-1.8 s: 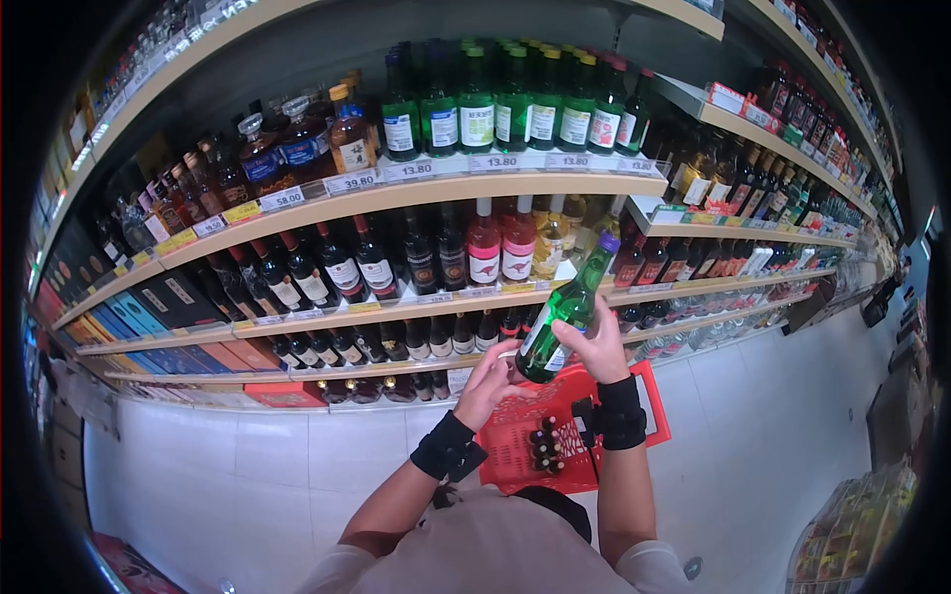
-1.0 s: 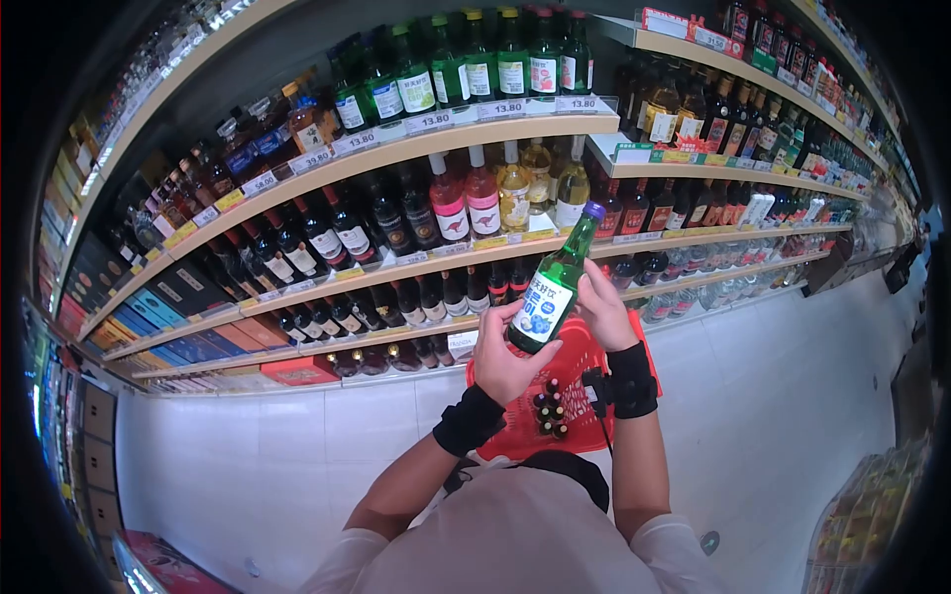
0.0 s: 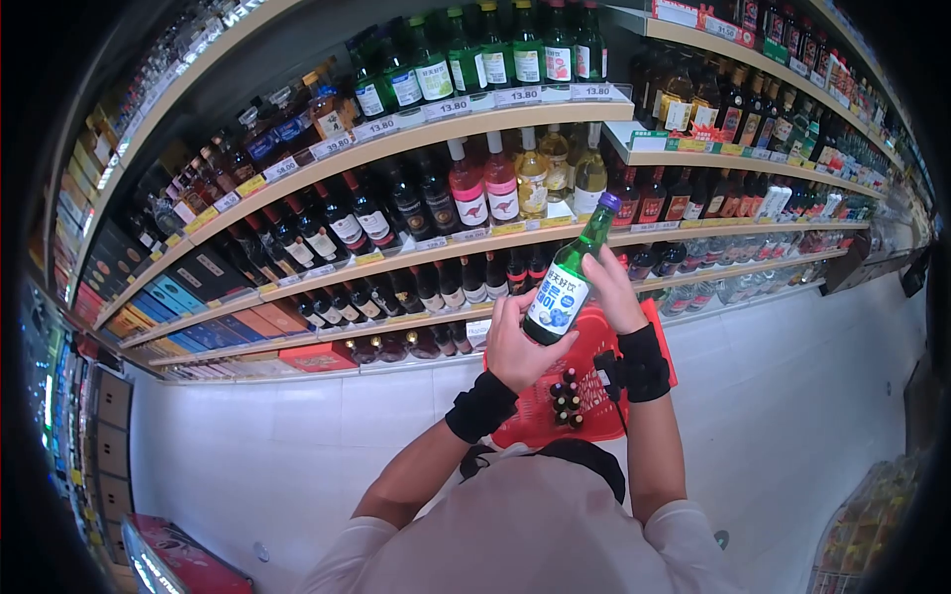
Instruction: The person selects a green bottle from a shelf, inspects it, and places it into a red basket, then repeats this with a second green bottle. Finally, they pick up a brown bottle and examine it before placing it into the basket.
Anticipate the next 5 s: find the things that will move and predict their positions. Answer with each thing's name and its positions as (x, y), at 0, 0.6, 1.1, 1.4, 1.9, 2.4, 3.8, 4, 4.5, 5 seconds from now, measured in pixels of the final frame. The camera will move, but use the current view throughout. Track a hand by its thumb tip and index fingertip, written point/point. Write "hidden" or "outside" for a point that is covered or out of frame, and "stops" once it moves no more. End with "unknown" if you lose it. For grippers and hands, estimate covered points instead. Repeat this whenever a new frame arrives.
green soju bottle with purple cap: (565, 287) (543, 284) (534, 284) (545, 283) (550, 291) (549, 298) (482, 290) (460, 285) (451, 294) (428, 294)
left hand: (571, 337)/(533, 294) (501, 304)/(538, 295) (496, 295)/(541, 302) (505, 293)/(544, 296) (515, 305)/(545, 304) (513, 310)/(545, 312) (469, 315)/(485, 295) (459, 316)/(467, 283) (435, 320)/(452, 301) (403, 290)/(435, 308)
right hand: (588, 257)/(576, 245) (568, 243)/(554, 240) (568, 234)/(550, 234) (560, 237)/(554, 231) (572, 239)/(559, 242) (578, 246)/(566, 249) (491, 255)/(500, 240) (455, 273)/(459, 245) (470, 246)/(476, 241) (460, 242)/(464, 244)

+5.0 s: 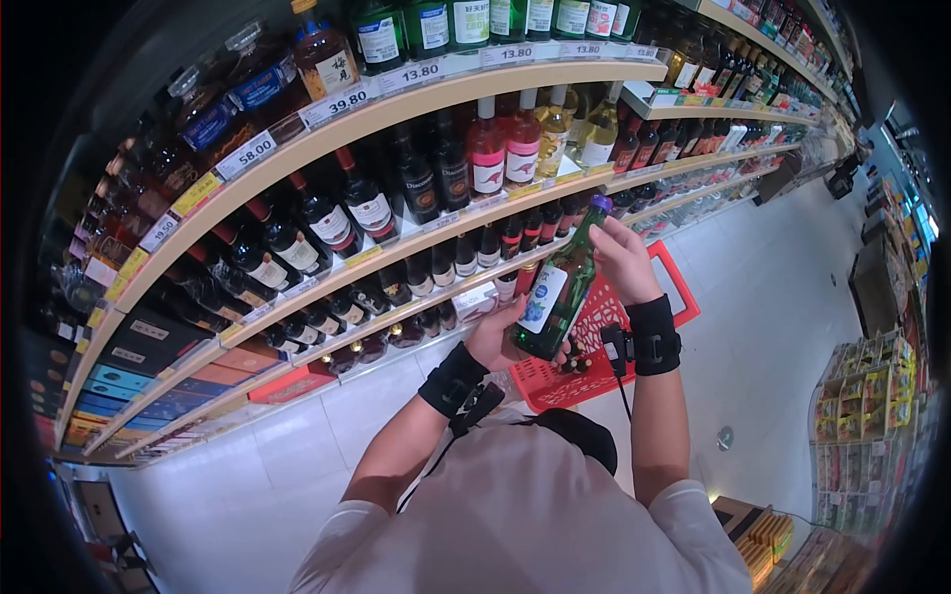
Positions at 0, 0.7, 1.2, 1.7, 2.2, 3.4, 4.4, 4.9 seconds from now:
green soju bottle with purple cap: (557, 293) (555, 296) (552, 316) (605, 335) (591, 357) (567, 361) (543, 325) (546, 324)
left hand: (519, 295)/(563, 306) (553, 333)/(544, 294) (545, 348)/(529, 309) (490, 323)/(485, 329) (512, 330)/(516, 342) (527, 361)/(533, 369) (516, 384)/(521, 390) (508, 389)/(513, 392)
right hand: (593, 224)/(589, 225) (580, 239)/(568, 226) (583, 280)/(588, 279) (619, 321)/(632, 319) (607, 352)/(614, 363) (569, 360)/(578, 359) (546, 323)/(551, 322) (548, 322)/(553, 318)

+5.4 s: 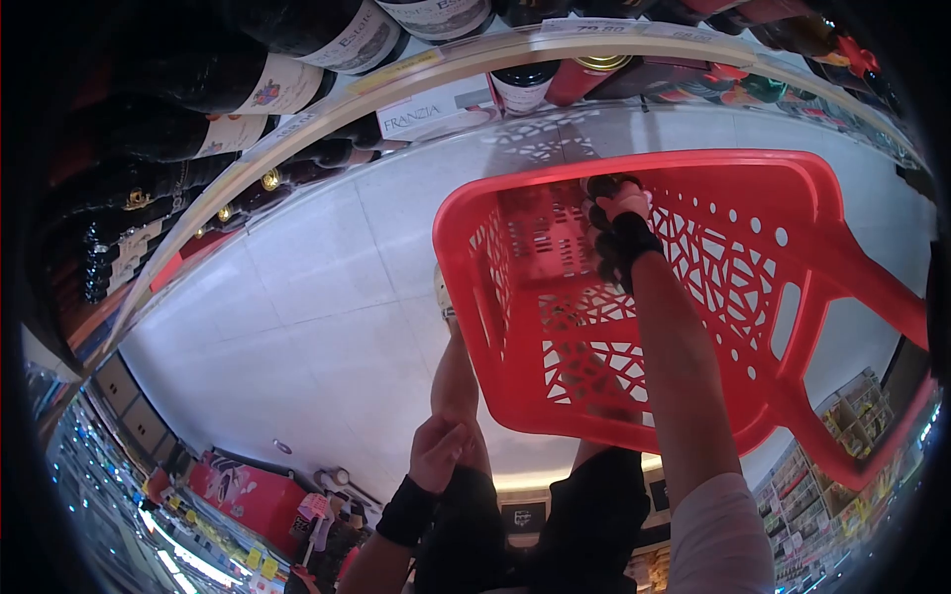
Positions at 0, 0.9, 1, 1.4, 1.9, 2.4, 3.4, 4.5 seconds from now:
left hand: (458, 427)/(461, 432) outside outside unknown
right hand: (604, 200)/(617, 193) (637, 404)/(636, 396) (653, 428)/(650, 419) (670, 572)/(670, 557) outside outside outside unknown

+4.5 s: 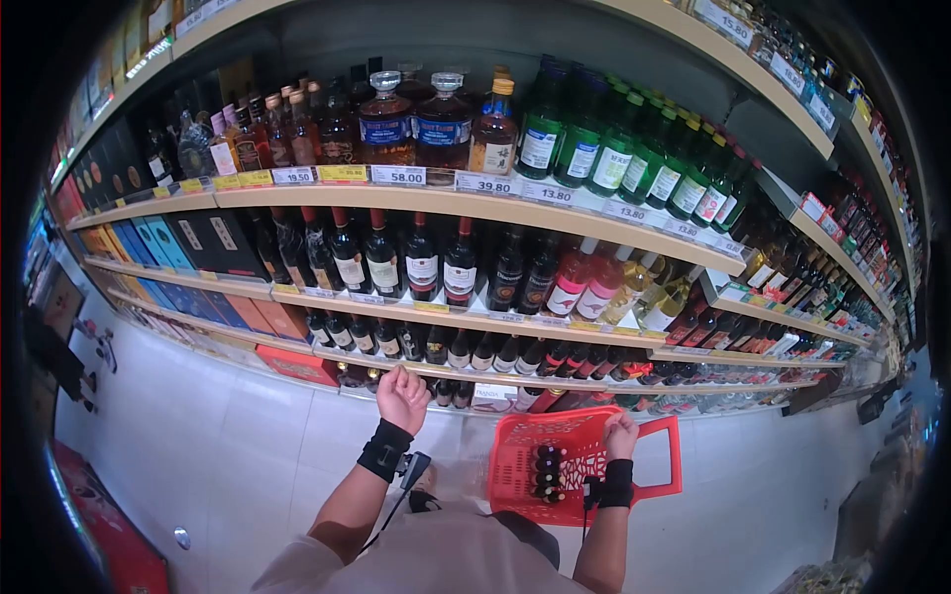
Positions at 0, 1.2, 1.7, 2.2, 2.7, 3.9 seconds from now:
amber plum wine bottle with gold cap: (493, 138) (499, 140) (506, 143) (548, 129) (520, 286) (620, 401)
left hand: (395, 367)/(400, 388) (337, 317)/(343, 330) (320, 320)/(327, 333) (329, 319)/(337, 332) (398, 311)/(414, 312) (593, 417)/(613, 407)
right hand: (612, 425)/(608, 425) (493, 112)/(519, 106) (497, 110)/(516, 114) (563, 81)/(564, 91) (531, 237)/(534, 236) (679, 371)/(656, 358)

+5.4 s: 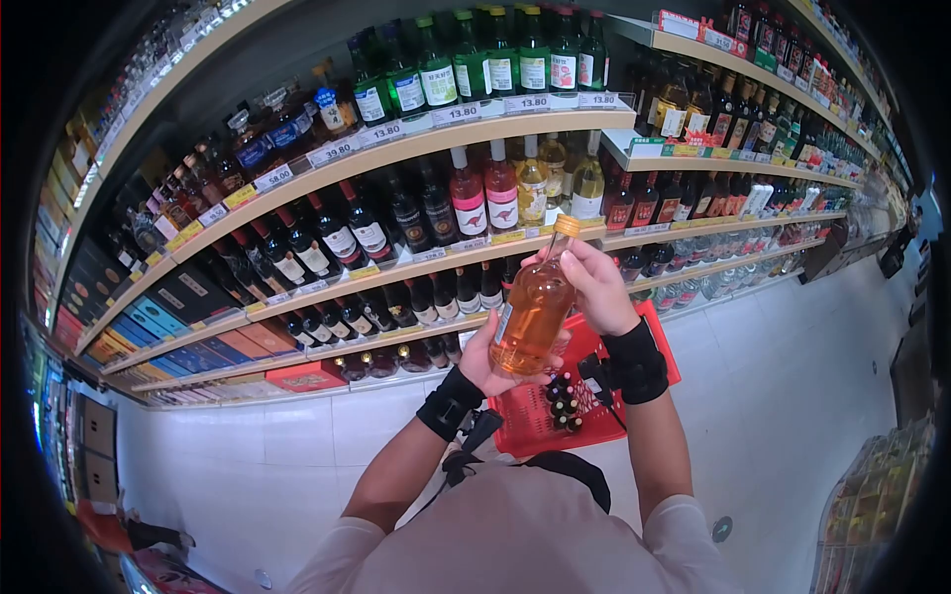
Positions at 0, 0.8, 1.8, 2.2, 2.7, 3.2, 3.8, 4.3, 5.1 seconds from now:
amber plum wine bottle with gold cap: (535, 310) (553, 293) (542, 302) (540, 302) (528, 309) (537, 302) (516, 317) (474, 312) (445, 340)
left hand: (489, 307)/(548, 315) (524, 340)/(517, 297) (544, 384)/(508, 299) (536, 368)/(506, 297) (482, 316)/(534, 310) (490, 310)/(526, 296) (478, 316)/(526, 324) (434, 308)/(463, 302) (419, 324)/(442, 325)
right hand: (565, 253)/(541, 252) (586, 235)/(560, 236) (578, 238)/(543, 242) (564, 236)/(538, 241) (548, 239)/(526, 244) (546, 240)/(539, 244) (536, 263)/(532, 272) (488, 262)/(486, 260) (468, 314)/(474, 313)

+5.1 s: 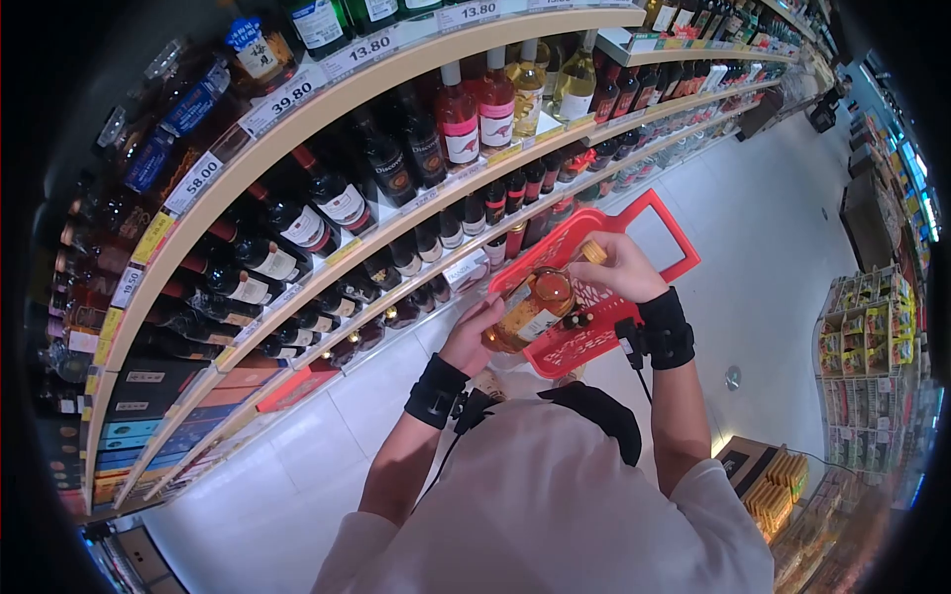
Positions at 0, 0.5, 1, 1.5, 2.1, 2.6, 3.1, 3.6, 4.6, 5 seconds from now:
amber plum wine bottle with gold cap: (535, 306) (598, 303) (600, 329) (574, 329) (561, 332) (557, 331) (562, 330) stops
left hand: (499, 300)/(518, 288) (452, 306)/(458, 317) (514, 313)/(517, 317) (536, 340)/(541, 346) (511, 364)/(520, 369) (502, 366)/(511, 373) (505, 357)/(512, 361) (498, 347)/(504, 354) (430, 299)/(443, 312) (420, 311)/(429, 330)
right hand: (575, 271)/(576, 266) (607, 303)/(617, 293) (609, 330)/(617, 328) (579, 334)/(585, 331) (562, 338)/(575, 339) (554, 332)/(565, 338) (558, 328)/(568, 334) (565, 331)/(572, 334) (602, 313)/(602, 313) (618, 288)/(618, 288)

